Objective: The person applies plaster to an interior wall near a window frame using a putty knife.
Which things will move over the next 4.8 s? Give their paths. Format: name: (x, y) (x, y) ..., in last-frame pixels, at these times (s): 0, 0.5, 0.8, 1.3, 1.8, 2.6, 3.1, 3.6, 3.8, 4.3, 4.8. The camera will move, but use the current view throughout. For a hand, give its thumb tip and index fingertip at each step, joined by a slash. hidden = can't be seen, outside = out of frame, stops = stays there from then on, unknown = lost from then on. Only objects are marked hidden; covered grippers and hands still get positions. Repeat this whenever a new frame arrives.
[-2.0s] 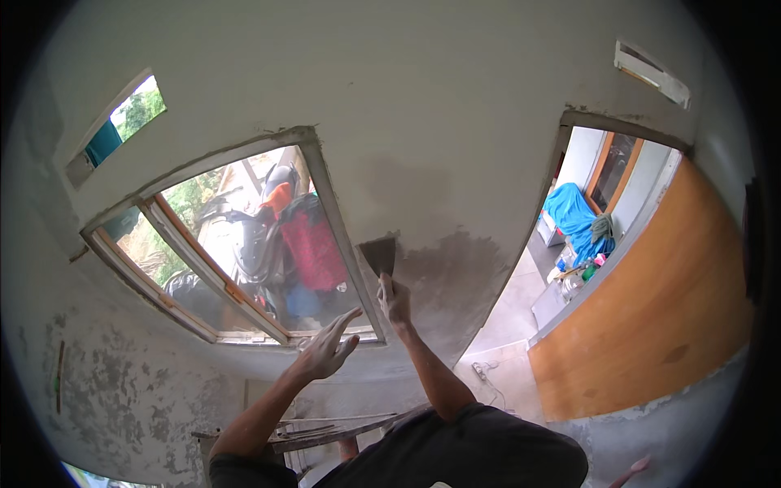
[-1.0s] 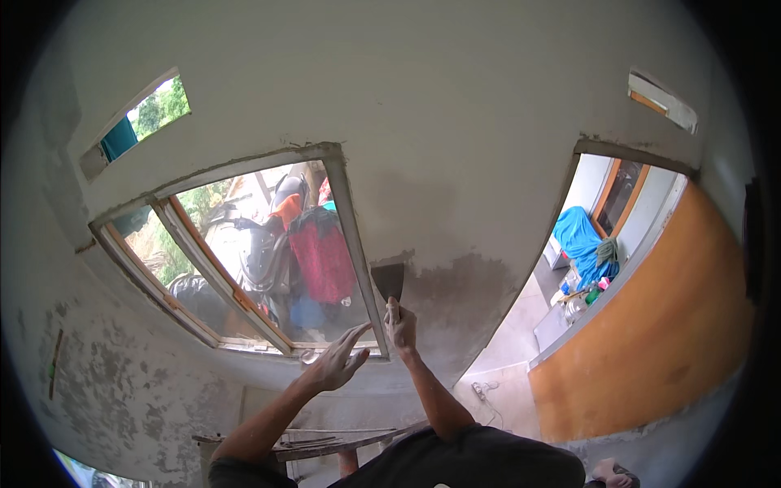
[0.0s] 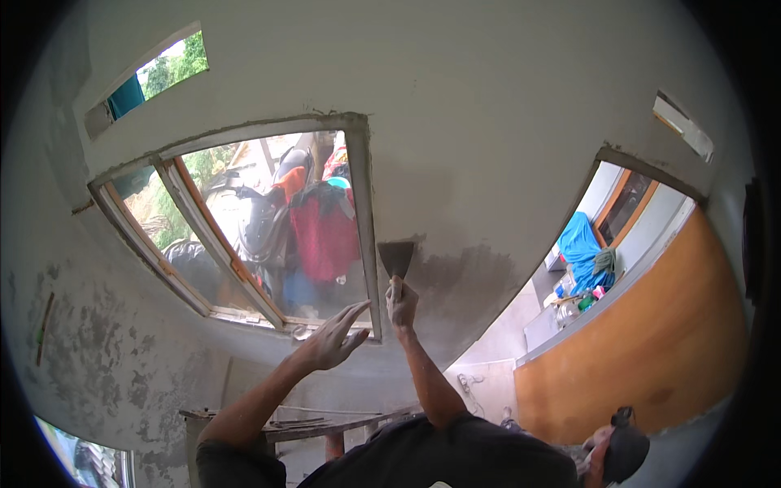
metal putty knife: (397, 268) (395, 278) (395, 254) (393, 273) (394, 269) (399, 270) (396, 271) (398, 276) (397, 256) (402, 242) (404, 254)
right hand: (395, 282)/(390, 301) (395, 285)/(389, 305) (395, 267)/(388, 291) (392, 286)/(386, 294) (395, 281)/(387, 290) (400, 281)/(390, 292) (396, 281)/(388, 293) (397, 289)/(390, 300) (400, 268)/(393, 285) (405, 252)/(399, 272) (406, 263)/(402, 283)

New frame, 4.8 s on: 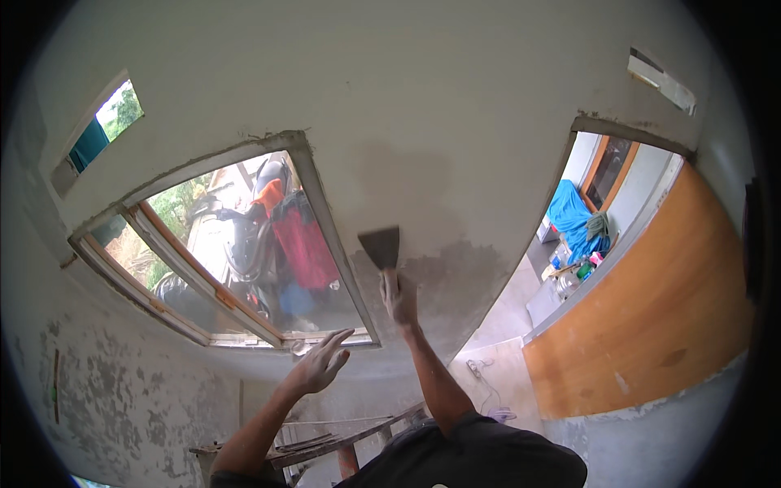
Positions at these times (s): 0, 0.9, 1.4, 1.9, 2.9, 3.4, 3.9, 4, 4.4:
metal putty knife: (384, 259) (393, 293) (396, 296) (396, 292) (388, 285) (390, 265) (391, 284) (391, 291) (394, 290)
right hand: (388, 268)/(386, 289) (398, 297)/(396, 318) (403, 298)/(402, 321) (403, 295)/(398, 318) (395, 288)/(391, 313) (397, 269)/(393, 298) (397, 288)/(392, 307) (398, 292)/(391, 315) (402, 292)/(396, 314)

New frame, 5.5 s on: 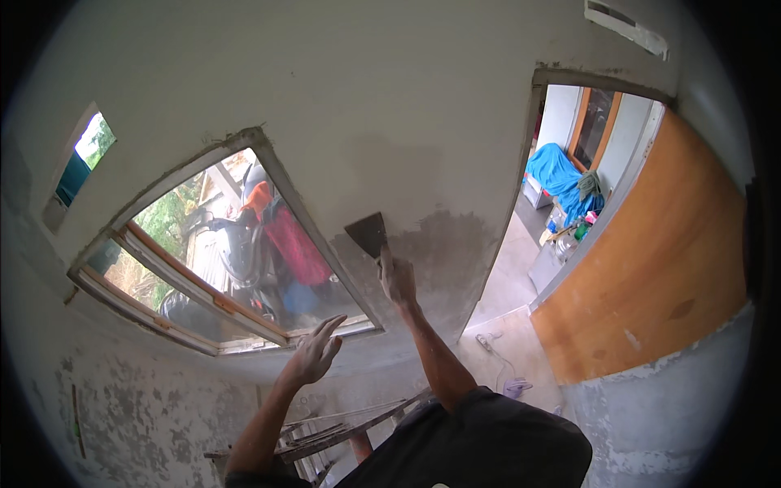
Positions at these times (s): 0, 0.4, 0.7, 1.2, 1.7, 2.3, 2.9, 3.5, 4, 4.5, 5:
metal putty knife: (373, 244) (381, 259) (392, 270) (388, 265) (381, 251) (376, 223) (386, 265) (382, 255) (380, 266) (378, 250) (388, 266)
right hand: (385, 248)/(387, 278) (389, 263)/(389, 286) (398, 270)/(396, 294) (397, 264)/(395, 289) (390, 255)/(393, 280) (385, 230)/(382, 260) (393, 264)/(395, 292) (389, 257)/(389, 286) (386, 261)/(388, 289) (387, 253)/(389, 283) (394, 265)/(397, 292)

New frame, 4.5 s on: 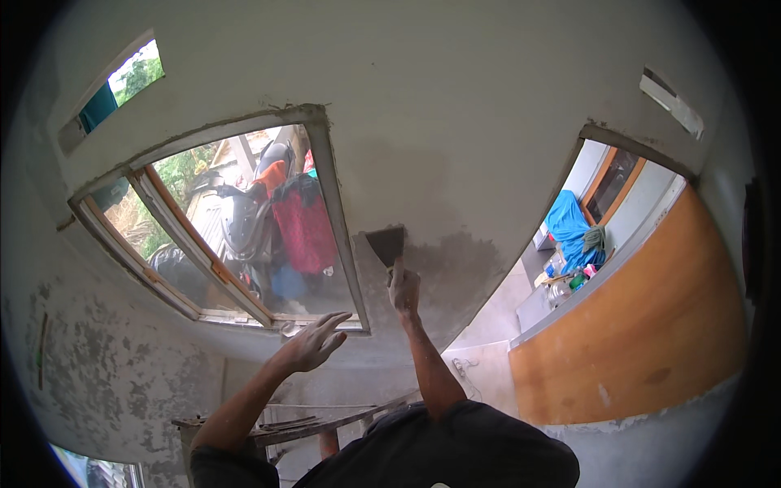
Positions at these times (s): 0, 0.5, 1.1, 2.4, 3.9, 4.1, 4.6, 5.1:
metal putty knife: (389, 255) (394, 273) (396, 287) (416, 350) (399, 247) (401, 251) (393, 256) (385, 275)
right hand: (398, 260)/(392, 290) (401, 274)/(396, 300) (402, 289)/(395, 313) (416, 359)/(414, 373) (400, 259)/(391, 281) (397, 262)/(390, 286) (393, 266)/(388, 289) (386, 284)/(380, 304)

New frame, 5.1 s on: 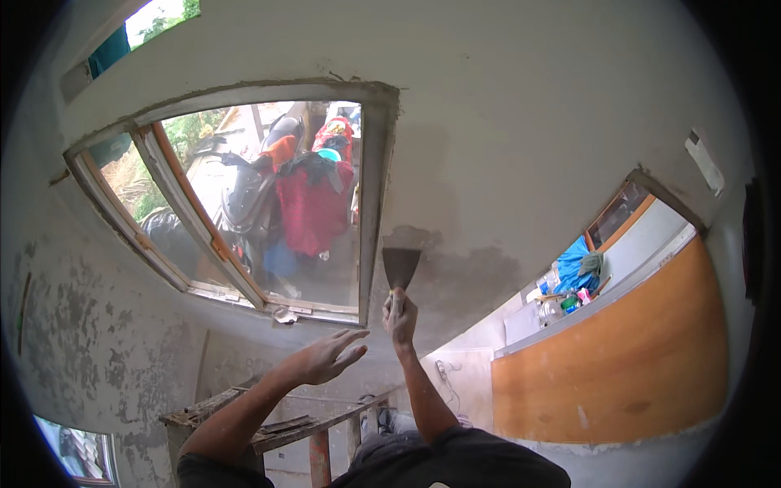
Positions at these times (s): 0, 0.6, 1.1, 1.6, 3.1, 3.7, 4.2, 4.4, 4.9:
metal putty knife: (399, 277) (401, 270) (408, 275) (406, 267) (403, 278) (396, 283) (410, 260) (407, 272) (409, 264)

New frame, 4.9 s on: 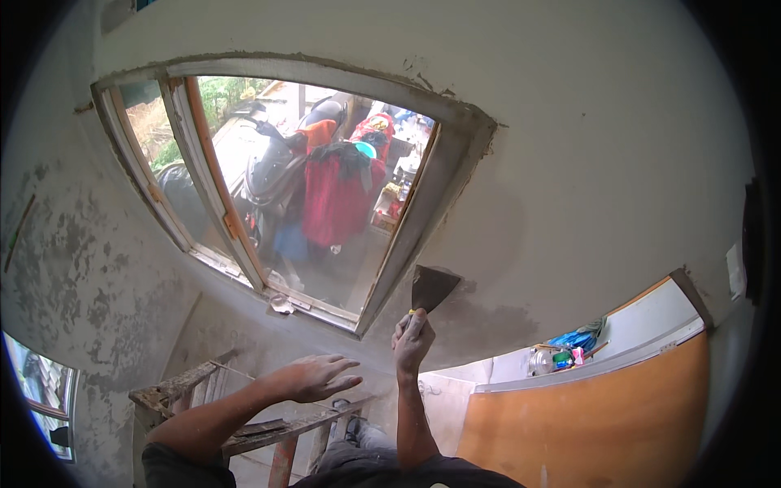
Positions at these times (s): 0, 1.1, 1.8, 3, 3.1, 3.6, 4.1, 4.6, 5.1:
metal putty knife: (427, 296) (445, 279) (430, 301) (426, 299) (425, 298) (425, 297) (430, 288) (421, 292) (427, 281)
right hand: (423, 310)/(403, 331) (437, 298)/(413, 319) (426, 317)/(406, 334) (411, 313)/(404, 325) (411, 312)/(402, 325) (412, 310)/(405, 323) (418, 302)/(409, 316) (411, 305)/(401, 323) (421, 293)/(407, 314)

